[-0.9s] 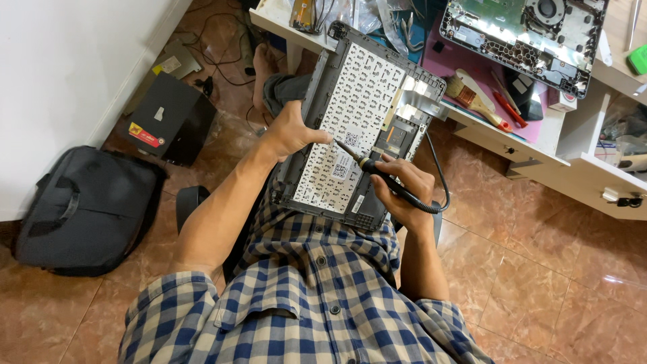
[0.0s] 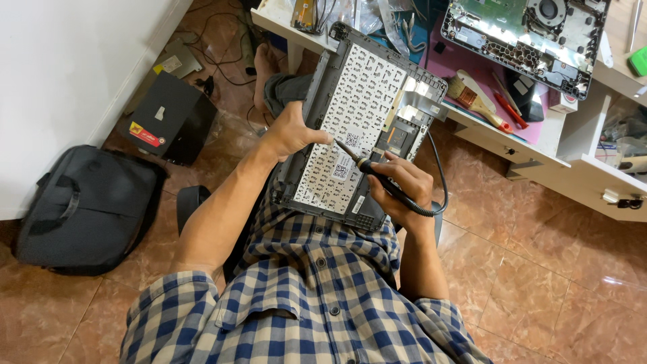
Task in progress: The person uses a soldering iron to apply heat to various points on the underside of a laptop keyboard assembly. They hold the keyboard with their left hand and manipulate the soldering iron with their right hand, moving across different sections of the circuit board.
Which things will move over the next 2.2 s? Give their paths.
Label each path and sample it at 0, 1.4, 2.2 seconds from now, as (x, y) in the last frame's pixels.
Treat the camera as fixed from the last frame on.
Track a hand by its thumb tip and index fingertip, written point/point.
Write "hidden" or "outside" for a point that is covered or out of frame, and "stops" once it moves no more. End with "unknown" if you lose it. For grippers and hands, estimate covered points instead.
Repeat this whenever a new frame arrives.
laptop keyboard assembly: (360, 129) (360, 141) (353, 110)
black soldering iron: (378, 173) (391, 185) (378, 181)
left hand: (347, 144)/(326, 112) (328, 160)/(325, 132) (319, 133)/(301, 114)
right hand: (368, 175)/(372, 169) (387, 191)/(391, 181) (374, 185)/(378, 177)

